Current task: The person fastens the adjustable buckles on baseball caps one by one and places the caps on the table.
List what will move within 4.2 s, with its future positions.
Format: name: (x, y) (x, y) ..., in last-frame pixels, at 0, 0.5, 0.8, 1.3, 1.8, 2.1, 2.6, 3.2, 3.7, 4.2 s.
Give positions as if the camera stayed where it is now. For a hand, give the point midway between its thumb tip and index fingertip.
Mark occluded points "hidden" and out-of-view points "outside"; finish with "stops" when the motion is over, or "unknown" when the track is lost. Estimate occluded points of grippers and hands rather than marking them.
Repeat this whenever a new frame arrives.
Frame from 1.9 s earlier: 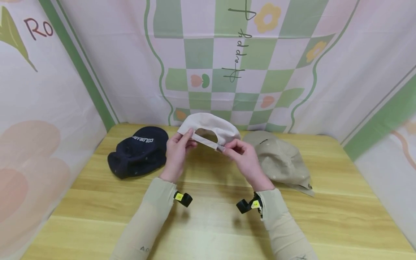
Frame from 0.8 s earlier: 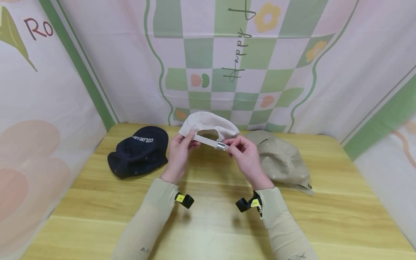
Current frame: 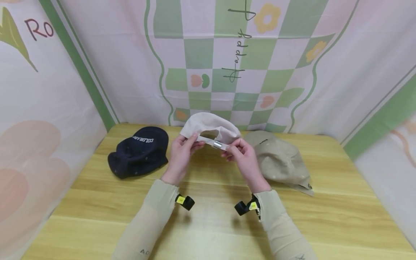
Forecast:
right hand: (237, 148) (228, 153) (225, 155) (232, 144) (231, 141) (231, 143) (230, 143) (231, 144) (235, 140) (246, 135)

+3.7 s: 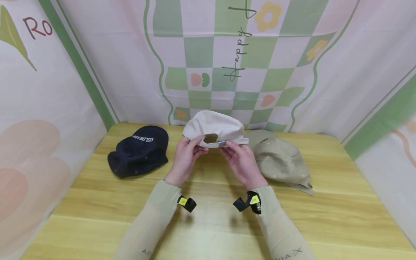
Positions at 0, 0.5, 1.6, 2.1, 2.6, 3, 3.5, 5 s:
white baseball cap with dark lettering: (213, 128) (214, 129) (211, 141) (212, 142) (209, 141) (207, 142) (206, 143) (194, 154)
left hand: (211, 136) (209, 137) (195, 129) (198, 135) (198, 131) (195, 128) (194, 130) (183, 143)
right hand: (235, 139) (246, 134) (240, 139) (239, 138) (240, 138) (237, 140) (237, 139) (224, 150)

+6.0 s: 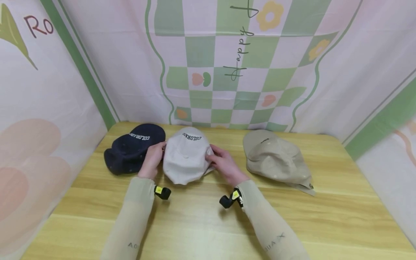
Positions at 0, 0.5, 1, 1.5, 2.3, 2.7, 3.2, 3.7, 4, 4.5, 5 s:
left hand: (176, 144) (174, 143) (172, 137) (171, 133) (178, 124) (187, 124) (199, 126) (210, 127) (214, 129) (220, 133) (226, 133)
right hand: (215, 151) (214, 149) (212, 149) (211, 150) (216, 143) (222, 139) (236, 132) (252, 124) (263, 121) (282, 119) (298, 122)

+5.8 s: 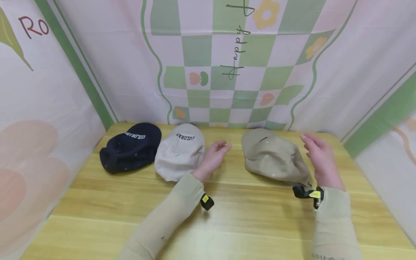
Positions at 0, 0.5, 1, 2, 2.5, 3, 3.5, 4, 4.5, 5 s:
khaki baseball cap: (275, 156) (275, 156) (274, 156) (271, 163) (269, 162) (264, 156) (260, 152) (254, 150) (248, 148) (245, 146)
left hand: (237, 142) (246, 148) (254, 154) (254, 158) (251, 156) (247, 149) (245, 146) (239, 143) (235, 141) (234, 150)
right hand: (312, 134) (313, 146) (311, 151) (307, 158) (303, 154) (298, 152) (295, 151) (285, 151) (276, 152) (274, 149)

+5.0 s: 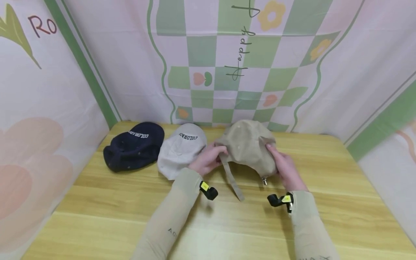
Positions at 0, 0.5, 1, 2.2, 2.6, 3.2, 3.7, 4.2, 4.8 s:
khaki baseball cap: (248, 146) (247, 147) (249, 143) (249, 135) (246, 132) (248, 128) (245, 126) stops
left hand: (237, 151) (235, 146) (236, 146) (233, 138) (232, 135) (231, 133) (229, 132) (232, 133) (233, 134)

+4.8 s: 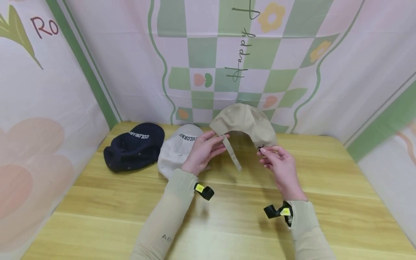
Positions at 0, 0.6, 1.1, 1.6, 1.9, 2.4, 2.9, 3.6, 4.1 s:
left hand: (233, 135) (235, 133) (239, 141) (236, 139) (236, 137) (235, 136) (235, 136) (235, 145) (237, 147)
right hand: (271, 149) (269, 147) (267, 149) (267, 149) (268, 148) (266, 148) (264, 147) (261, 148) (259, 149)

